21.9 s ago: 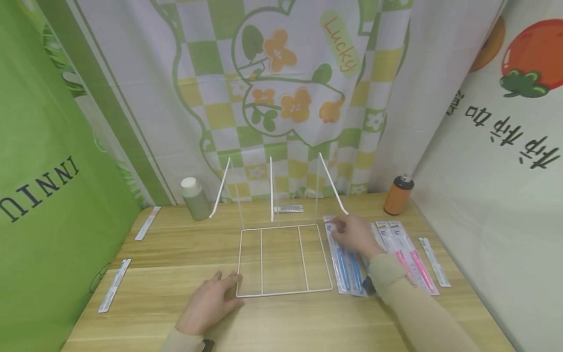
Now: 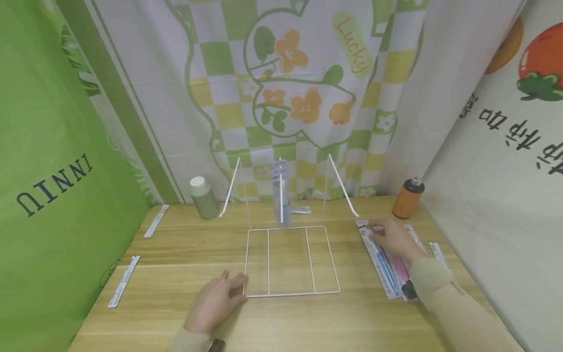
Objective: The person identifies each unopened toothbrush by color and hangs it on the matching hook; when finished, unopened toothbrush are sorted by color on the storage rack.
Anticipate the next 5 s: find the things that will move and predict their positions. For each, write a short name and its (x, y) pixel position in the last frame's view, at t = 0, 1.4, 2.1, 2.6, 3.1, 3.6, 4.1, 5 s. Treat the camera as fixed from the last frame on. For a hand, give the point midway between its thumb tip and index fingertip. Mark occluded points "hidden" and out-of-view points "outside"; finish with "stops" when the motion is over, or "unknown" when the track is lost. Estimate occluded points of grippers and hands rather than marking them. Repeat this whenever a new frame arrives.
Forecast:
packaged blue toothbrush: (380, 260) (370, 253) (343, 248) (332, 253) (317, 260) (306, 269) (300, 263) (292, 248)
right hand: (370, 229) (365, 220) (339, 217) (328, 222) (316, 232) (303, 242) (299, 240) (290, 229)

